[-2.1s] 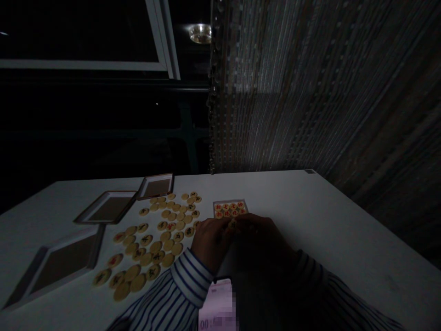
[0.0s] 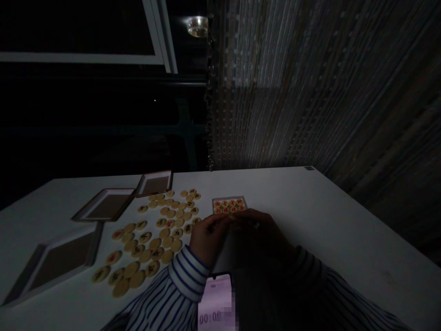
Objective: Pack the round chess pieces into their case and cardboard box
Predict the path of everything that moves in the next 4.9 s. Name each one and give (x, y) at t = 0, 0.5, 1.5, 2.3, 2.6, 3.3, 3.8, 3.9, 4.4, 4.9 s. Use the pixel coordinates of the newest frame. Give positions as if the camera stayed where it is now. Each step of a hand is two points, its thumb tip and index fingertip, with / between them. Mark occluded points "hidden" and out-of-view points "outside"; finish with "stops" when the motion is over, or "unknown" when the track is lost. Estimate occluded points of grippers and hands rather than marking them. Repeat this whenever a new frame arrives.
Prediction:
round wooden chess piece: (232, 217) (231, 217) (227, 219) (225, 226) stops
left hand: (229, 219)/(230, 218) (229, 220)/(231, 219) (225, 229)/(222, 220) (219, 231)/(221, 228) stops
right hand: (240, 222)/(232, 217) (240, 223)/(233, 218) (243, 222)/(238, 213) (251, 225)/(246, 214) (251, 225)/(246, 216) stops

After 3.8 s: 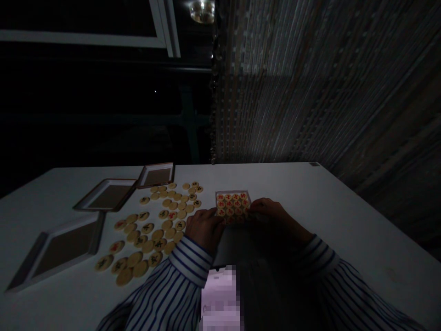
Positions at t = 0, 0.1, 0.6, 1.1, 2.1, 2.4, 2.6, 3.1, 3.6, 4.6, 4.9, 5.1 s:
left hand: (223, 223)/(224, 219) (223, 223)/(224, 219) (222, 223)/(224, 219) (222, 223)/(224, 219) (223, 224)/(224, 218) (219, 217)/(218, 209) (212, 211)/(210, 203) (194, 201)/(193, 196) (188, 237)/(191, 225) (187, 255)/(192, 236) stops
right hand: (255, 220)/(248, 212) (255, 221)/(248, 212) (255, 221)/(248, 213) (255, 220)/(249, 213) (254, 218)/(249, 211) (263, 204)/(258, 201) (263, 203)/(258, 199) (263, 204)/(257, 201) (256, 208)/(251, 205) (202, 230)/(205, 233) (201, 238)/(201, 238) (203, 236)/(202, 236)

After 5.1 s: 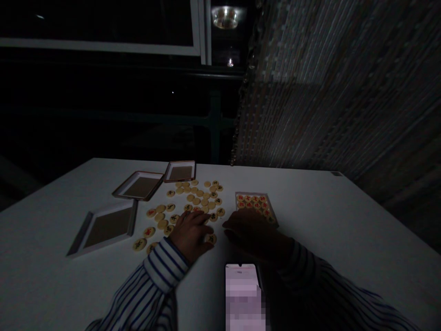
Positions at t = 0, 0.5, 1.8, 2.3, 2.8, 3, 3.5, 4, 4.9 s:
round wooden chess piece: (211, 239) (215, 228) (239, 214) (254, 210) stops
left hand: (210, 246)/(214, 233) (214, 232)/(218, 222) (239, 220)/(240, 208) (253, 214)/(256, 204) (252, 218)/(255, 208) (254, 219)/(256, 209) (255, 216)/(256, 213) stops
right hand: (228, 232)/(226, 232) (234, 225)/(230, 221) (264, 213)/(258, 210) (271, 211)/(265, 207) (266, 216)/(259, 211) stops

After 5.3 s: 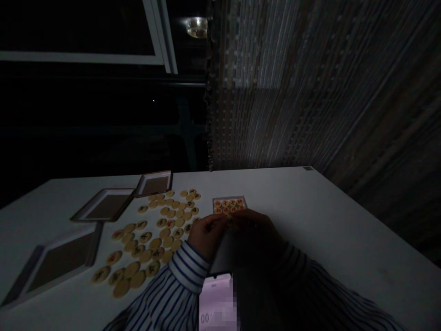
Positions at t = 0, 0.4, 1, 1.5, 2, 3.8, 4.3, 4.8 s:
round wooden chess piece: (229, 217) (233, 220) (237, 217) (234, 221) (233, 224) stops
left hand: (228, 220)/(229, 219) (228, 220)/(229, 219) (215, 218)/(216, 215) stops
right hand: (238, 221)/(232, 217) (233, 224)/(228, 222) (243, 223)/(238, 212) (242, 226)/(239, 219) (243, 228)/(239, 220) stops

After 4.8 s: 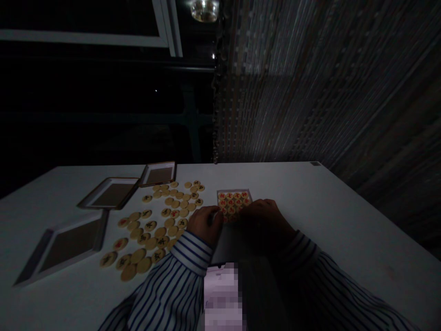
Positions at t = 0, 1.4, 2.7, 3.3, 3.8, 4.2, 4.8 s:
round wooden chess piece: (199, 202) (199, 202) (199, 202) (201, 212) (202, 210) (205, 206) (213, 208)
left hand: (220, 212)/(219, 209) (183, 195)/(183, 193) (201, 216)/(198, 207) (203, 217)/(200, 210) (202, 212)/(201, 204) (204, 211)/(205, 202) (214, 215)/(212, 205)
right hand: (247, 223)/(243, 216) (258, 204)/(251, 198) (219, 196)/(214, 193) (221, 201)/(216, 197) (223, 198)/(217, 195) (223, 198)/(218, 195) (219, 209)/(216, 207)

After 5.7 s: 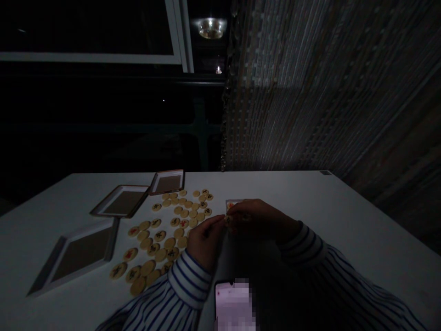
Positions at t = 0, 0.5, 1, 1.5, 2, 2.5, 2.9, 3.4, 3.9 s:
round wooden chess piece: (228, 218) (230, 219) (235, 223) (235, 225) (235, 228) stops
left hand: (223, 221)/(225, 218) (225, 223)/(227, 219) (228, 232)/(230, 225) (230, 234)/(232, 229) stops
right hand: (234, 228)/(228, 218) (233, 228)/(229, 218) (241, 229)/(240, 222) (241, 229)/(246, 226) (243, 230)/(246, 226) (242, 232)/(246, 228) (242, 231)/(242, 225) (242, 231)/(244, 227) (242, 231)/(246, 228)

